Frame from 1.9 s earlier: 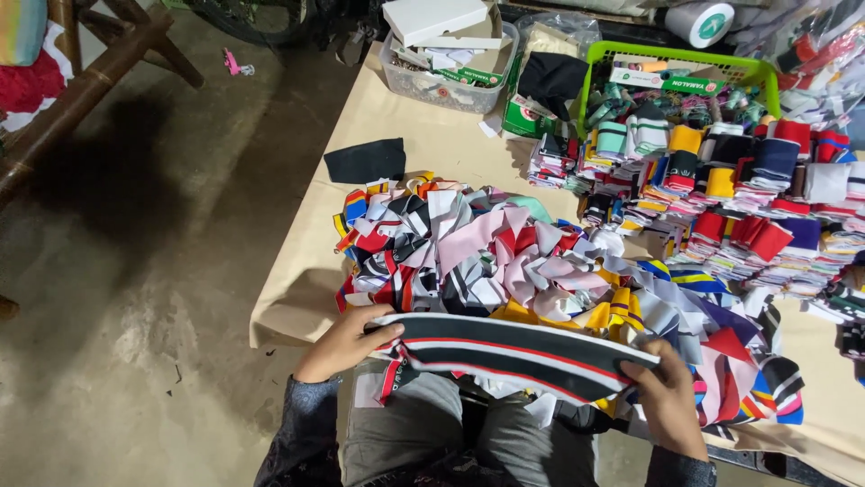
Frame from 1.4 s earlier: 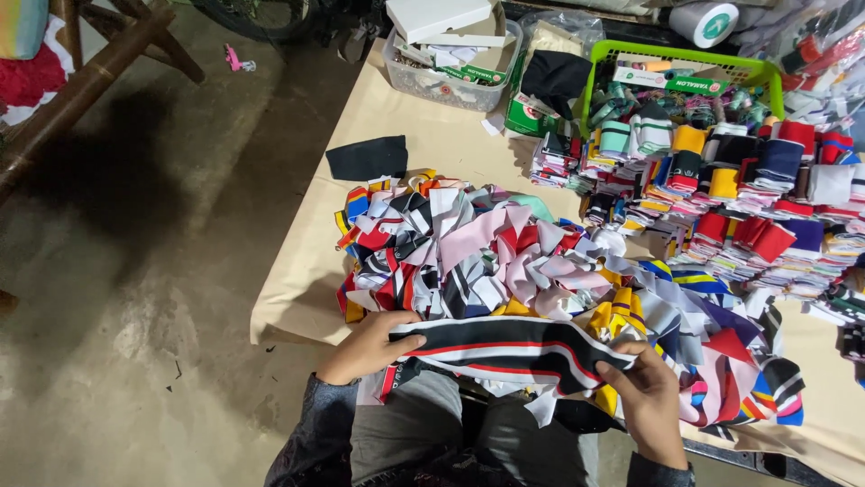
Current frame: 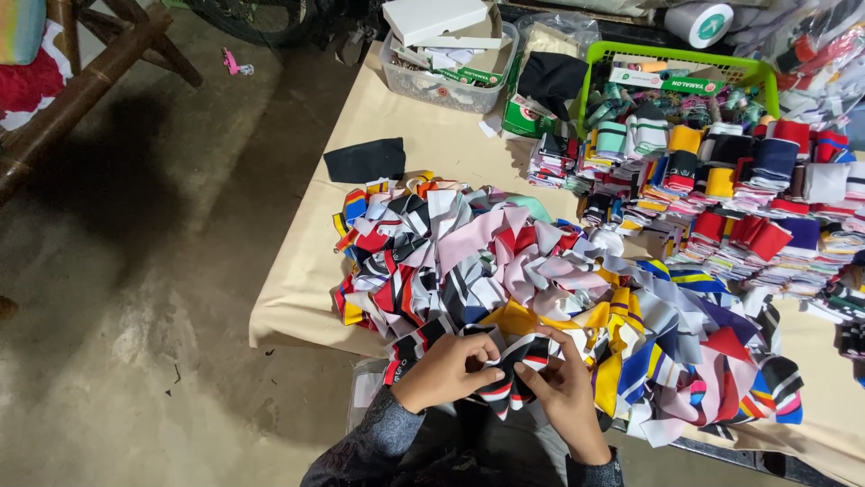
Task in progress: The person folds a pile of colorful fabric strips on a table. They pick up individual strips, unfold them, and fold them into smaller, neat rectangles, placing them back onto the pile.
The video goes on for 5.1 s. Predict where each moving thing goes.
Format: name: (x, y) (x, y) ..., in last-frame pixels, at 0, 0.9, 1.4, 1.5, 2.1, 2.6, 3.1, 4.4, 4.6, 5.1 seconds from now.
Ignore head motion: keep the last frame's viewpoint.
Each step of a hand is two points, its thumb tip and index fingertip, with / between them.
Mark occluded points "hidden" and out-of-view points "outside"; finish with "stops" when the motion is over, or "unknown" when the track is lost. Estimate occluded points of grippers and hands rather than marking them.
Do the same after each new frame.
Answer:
black fabric strip with red and white stripes: (511, 368) (514, 365) (503, 360) (501, 362) (497, 370) (486, 348) (495, 347) (511, 386) (513, 371) (531, 380)
left hand: (501, 376)/(495, 362) (512, 374)/(479, 386) (506, 354)/(480, 365) (504, 350)/(482, 362) (493, 338)/(494, 339) (463, 317)/(465, 320) (441, 303)/(439, 306) (511, 391)/(515, 374) (500, 366)/(495, 345) (502, 383)/(510, 354)
right hand: (516, 364)/(532, 329) (522, 364)/(526, 330) (505, 370)/(514, 333) (500, 374)/(504, 343) (508, 366)/(498, 350) (517, 378)/(508, 374) (560, 378)/(547, 381) (508, 389)/(501, 359) (537, 361)/(531, 356) (574, 347)/(570, 348)

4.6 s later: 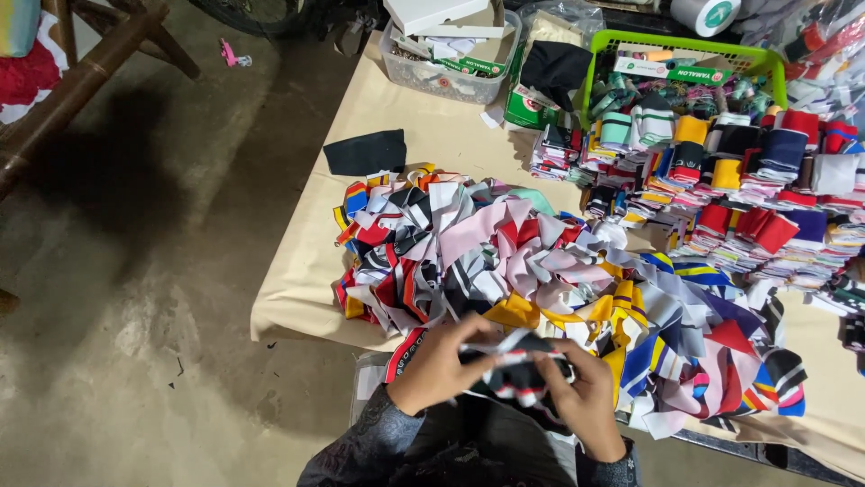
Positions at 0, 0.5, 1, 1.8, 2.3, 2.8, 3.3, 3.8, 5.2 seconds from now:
black fabric strip with red and white stripes: (514, 367) (532, 376) (534, 382) (505, 351) (509, 359) (497, 366) (503, 365) (516, 360) (523, 364)
left hand: (501, 362)/(496, 341) (503, 379)/(511, 350) (519, 402)/(514, 413) (470, 356)/(477, 323) (489, 375)/(451, 370) (477, 327)/(489, 320) (494, 338)/(480, 340) (486, 338)/(481, 324) (487, 327)/(486, 323)
right hand: (538, 356)/(532, 352) (575, 342)/(571, 343) (594, 332)/(599, 298) (535, 383)/(520, 361) (539, 386)/(524, 359) (511, 383)/(503, 354) (526, 384)/(508, 369) (536, 366)/(539, 323) (547, 343)/(536, 329)

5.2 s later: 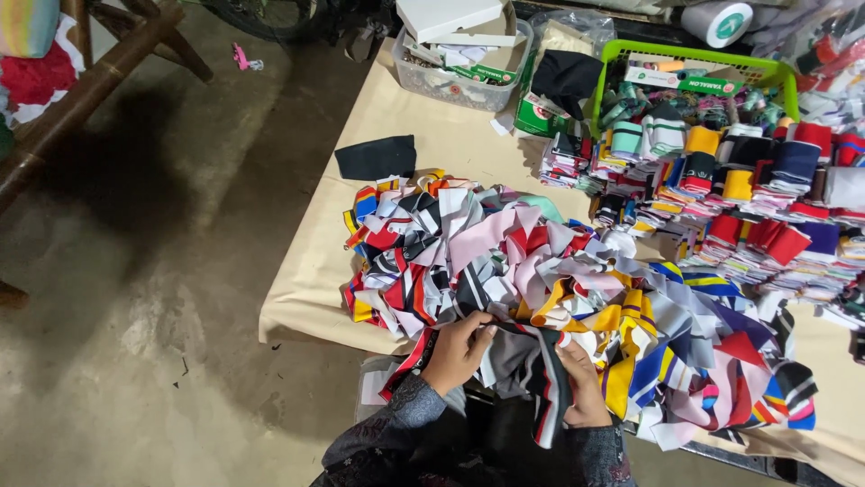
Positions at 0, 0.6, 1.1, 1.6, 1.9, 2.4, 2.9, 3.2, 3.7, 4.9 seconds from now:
black fabric strip with red and white stripes: (530, 368) (528, 368) (552, 384) (543, 385) (544, 383) (532, 375) (523, 375) (500, 362) (488, 318) (482, 316)
left hand: (495, 330)/(493, 326) (490, 361)/(496, 349) (507, 356)/(527, 346) (539, 384)/(550, 372) (511, 367)/(506, 386) (546, 406)/(535, 364) (530, 393)/(526, 339) (502, 368)/(486, 308) (456, 321)/(451, 325) (545, 361)/(536, 357)
right hand: (554, 348)/(543, 333) (578, 336)/(555, 326) (570, 389)/(566, 374) (548, 402)/(548, 394) (579, 385)/(586, 414) (536, 393)/(542, 366) (524, 417)/(525, 377) (516, 417)/(506, 401) (550, 338)/(550, 343) (551, 354)/(548, 341)

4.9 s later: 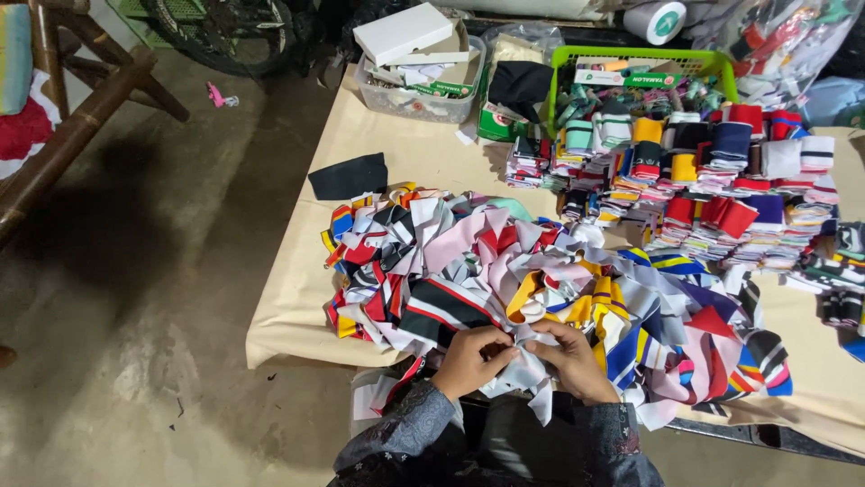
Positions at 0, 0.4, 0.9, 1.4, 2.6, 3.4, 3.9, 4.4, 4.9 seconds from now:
right hand: (527, 345)/(522, 332) (526, 344)/(525, 331) (529, 344)/(543, 336) (541, 344)/(533, 337) (527, 340)/(530, 358) (528, 340)/(525, 348) (529, 338)/(527, 348) (531, 338)/(533, 355) (531, 345)/(532, 348)

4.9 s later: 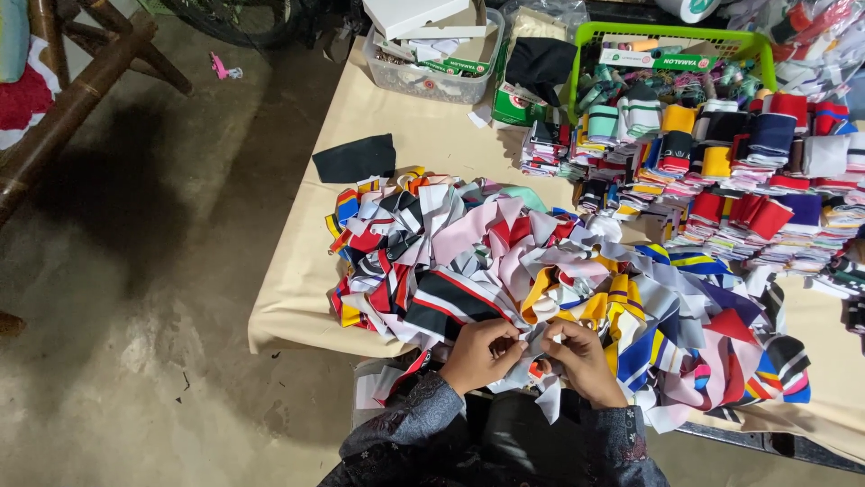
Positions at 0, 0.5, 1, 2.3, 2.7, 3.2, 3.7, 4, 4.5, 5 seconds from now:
black fabric strip with red and white stripes: (459, 306) (461, 305) (460, 305) (461, 302) (460, 304) (458, 306) (463, 308) (460, 305) (469, 318) (482, 354)
left hand: (524, 345)/(514, 346) (526, 345)/(516, 347) (522, 343)/(514, 345) (523, 339)/(513, 341) (525, 342)/(516, 341) (530, 350)/(519, 344) (528, 358)/(518, 354) (514, 363)/(499, 363) (509, 365)/(514, 355) (451, 325)/(453, 317)
right hand: (541, 344)/(542, 347) (550, 343)/(536, 339) (539, 348)/(530, 336) (538, 344)/(528, 331) (537, 331)/(534, 335) (548, 336)/(534, 329) (531, 350)/(524, 331) (521, 352)/(515, 335) (507, 362)/(513, 358) (497, 383)/(487, 364)

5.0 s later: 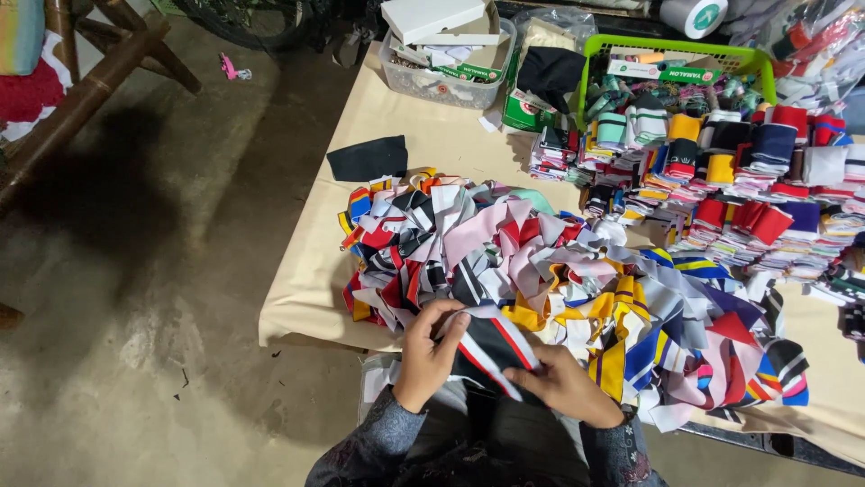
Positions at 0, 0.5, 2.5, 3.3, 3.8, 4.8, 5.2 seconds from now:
black fabric strip with red and white stripes: (492, 349) (502, 360) (508, 355) (503, 357) (510, 346) stops
left hand: (463, 319)/(465, 312) (474, 328)/(471, 310) (467, 315)/(467, 304) (462, 324)/(465, 307) (457, 319)/(445, 297) (457, 325)/(460, 314) (457, 330)/(447, 303)
right hand: (506, 377)/(495, 360) (537, 357)/(539, 350) (640, 447)/(633, 433) (537, 376)/(563, 344) (565, 337)/(567, 343) (567, 340)/(569, 345) (564, 345)/(569, 346)

